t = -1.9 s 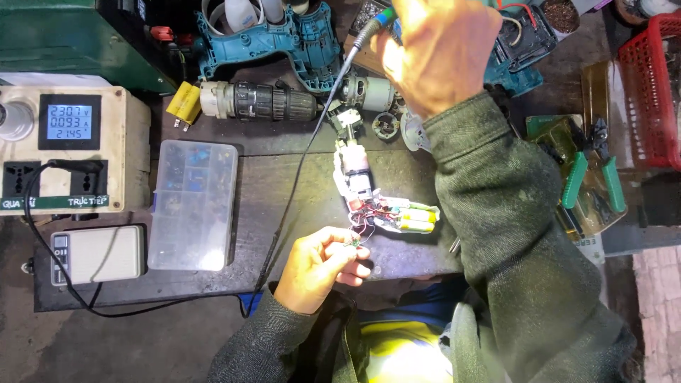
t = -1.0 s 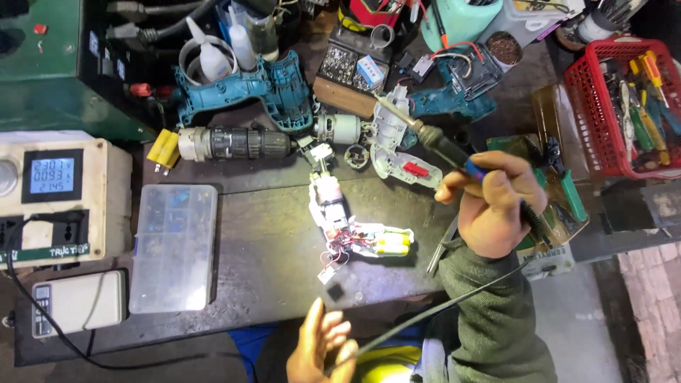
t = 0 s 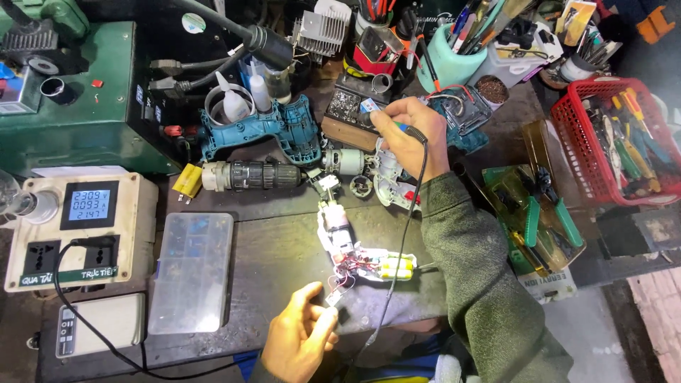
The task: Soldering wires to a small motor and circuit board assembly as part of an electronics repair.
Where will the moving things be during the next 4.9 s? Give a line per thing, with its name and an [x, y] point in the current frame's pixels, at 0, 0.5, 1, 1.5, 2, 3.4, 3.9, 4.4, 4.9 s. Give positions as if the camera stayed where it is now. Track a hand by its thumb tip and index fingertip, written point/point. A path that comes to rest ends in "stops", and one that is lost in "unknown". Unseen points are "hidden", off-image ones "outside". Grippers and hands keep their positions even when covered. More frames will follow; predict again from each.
soldering iron with blue and green handle: [387, 120] [384, 125] [431, 197] [439, 297] [418, 312] [406, 312] stops
left hand: [333, 312]/[323, 285] [333, 297]/[339, 287] [338, 299]/[345, 299] [341, 304]/[344, 296] stops
right hand: [373, 114]/[380, 119] [371, 121]/[370, 122] [445, 197]/[433, 189] [452, 313]/[449, 290] [420, 328]/[423, 310] [404, 325]/[412, 317] [412, 330]/[413, 325] stops

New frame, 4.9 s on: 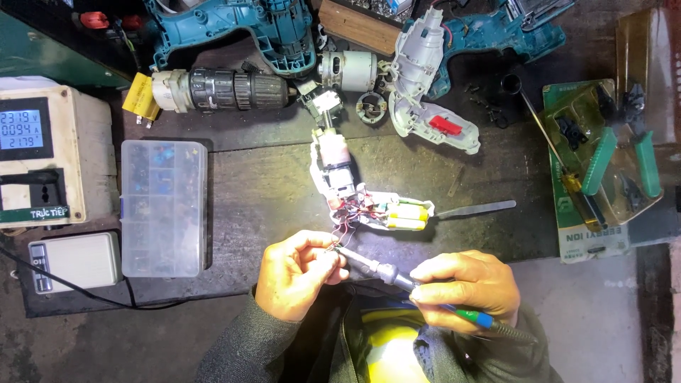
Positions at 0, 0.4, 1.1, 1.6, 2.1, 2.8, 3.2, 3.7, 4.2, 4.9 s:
soldering iron with blue and green handle: [411, 285] [413, 284] [413, 284] [412, 288] [411, 289] [415, 288] [473, 273] [389, 244] [361, 233] [359, 233]
left hand: [336, 259]/[335, 246] [336, 258]/[337, 246] [337, 257]/[338, 245] [337, 257]/[338, 247] [336, 258]/[337, 248] [337, 259]/[337, 249] [337, 259]/[339, 249] [324, 258]/[328, 243] [320, 251]/[325, 245] [336, 256]/[335, 242]
right hand: [414, 302]/[416, 298] [413, 297]/[418, 296] [416, 300]/[419, 298] [417, 310]/[416, 300] [419, 313]/[414, 301] [420, 308]/[421, 300] [498, 302]/[481, 290] [380, 270]/[381, 267] [360, 246]/[351, 245] [357, 255]/[352, 248]

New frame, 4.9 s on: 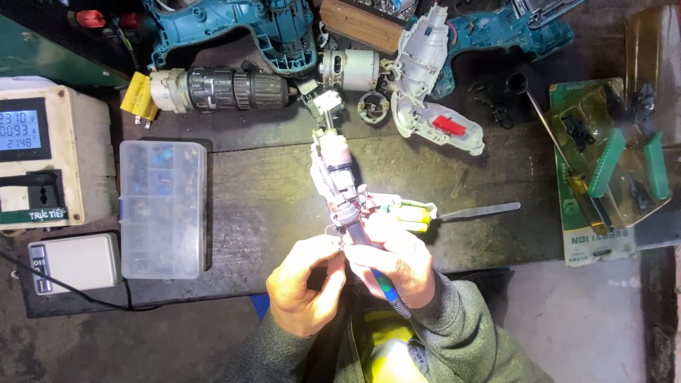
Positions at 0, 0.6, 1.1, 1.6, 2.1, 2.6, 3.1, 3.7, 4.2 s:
soldering iron with blue and green handle: [360, 236] [358, 241] [358, 241] [363, 243] [363, 239] [366, 236] [368, 234] [371, 223] [370, 223]
left hand: [336, 259]/[335, 245] [339, 259]/[335, 253] [342, 261]/[338, 254] [323, 260]/[326, 248] [324, 257]/[330, 246] [323, 259]/[328, 247] [319, 251]/[327, 243] [319, 247]/[327, 240] [319, 245]/[327, 241]
right hand: [357, 259]/[353, 251] [352, 261]/[359, 269] [352, 260]/[370, 282] [357, 259]/[360, 263] [352, 253]/[354, 253] [352, 246]/[355, 248] [361, 257]/[366, 252] [339, 252]/[368, 243] [339, 249]/[368, 240]

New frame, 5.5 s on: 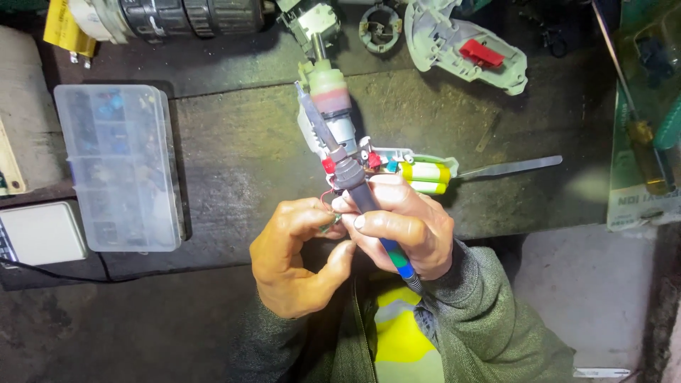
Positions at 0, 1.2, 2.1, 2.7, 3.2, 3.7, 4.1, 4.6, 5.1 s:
soldering iron with blue and green handle: [364, 199] [357, 218] [352, 225] [357, 225] [355, 226] [360, 218] [360, 213] [367, 196] [358, 201]
left hand: [346, 244]/[329, 217] [332, 224]/[334, 227] [326, 220]/[329, 218] [324, 214]/[326, 211] [325, 225]/[318, 207] [327, 222]/[317, 210] [327, 225]/[319, 212] [336, 229]/[326, 209] [335, 228]/[327, 209]
right hand: [344, 223]/[360, 224] [346, 242]/[344, 244] [362, 254]/[331, 256] [351, 250]/[333, 258] [352, 253]/[333, 262] [344, 242]/[338, 251] [339, 237]/[339, 245] [341, 219]/[344, 225] [363, 227]/[356, 224]

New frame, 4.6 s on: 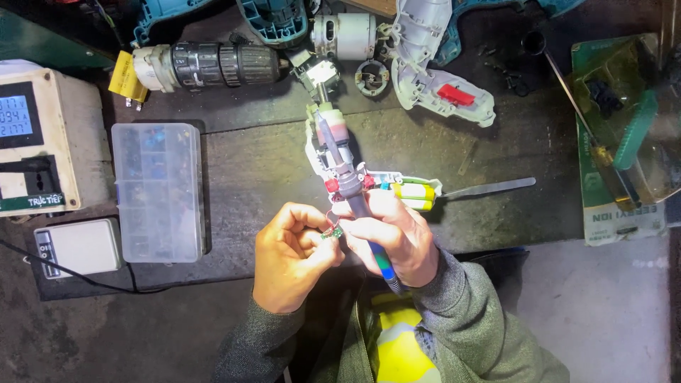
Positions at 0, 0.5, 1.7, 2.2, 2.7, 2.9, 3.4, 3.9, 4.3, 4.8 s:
soldering iron with blue and green handle: [359, 206] [352, 212] [354, 213] [364, 201] [378, 227] [376, 225] [378, 224] [371, 232] [366, 231] [365, 234]
small green circuit board with wires: [333, 232] [332, 231] [331, 234] [338, 237] [338, 237] [339, 236] [345, 233] stops
left hand: [336, 240]/[327, 223] [335, 239]/[329, 223] [331, 244]/[313, 228] [338, 250]/[318, 232] [340, 252]/[325, 234] [341, 251]/[326, 232] [343, 246]/[339, 234] [337, 243]/[338, 231] [335, 243]/[340, 232] [333, 242]/[344, 233]
right hand: [339, 226]/[340, 228] [358, 234]/[350, 230] [347, 229]/[354, 234] [347, 226]/[364, 221] [355, 242]/[379, 254] [354, 243]/[377, 248] [359, 242]/[378, 246] [355, 242]/[370, 249] [351, 243]/[369, 248] [350, 244]/[367, 250]

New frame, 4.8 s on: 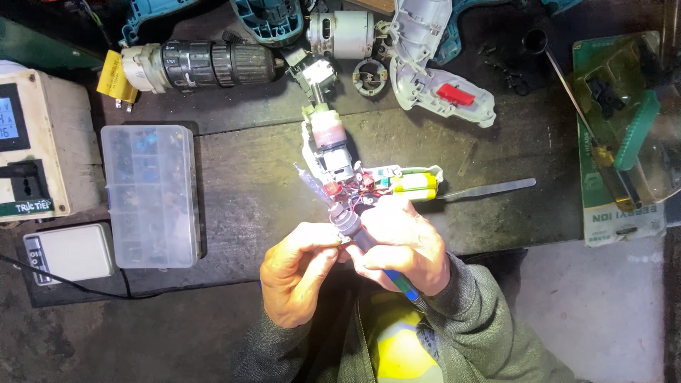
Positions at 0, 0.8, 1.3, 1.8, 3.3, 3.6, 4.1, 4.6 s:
right hand: [348, 250]/[365, 257] [351, 248]/[366, 253] [350, 251]/[365, 258] [348, 250]/[360, 253] [353, 247]/[363, 251] [351, 247]/[361, 248] stops

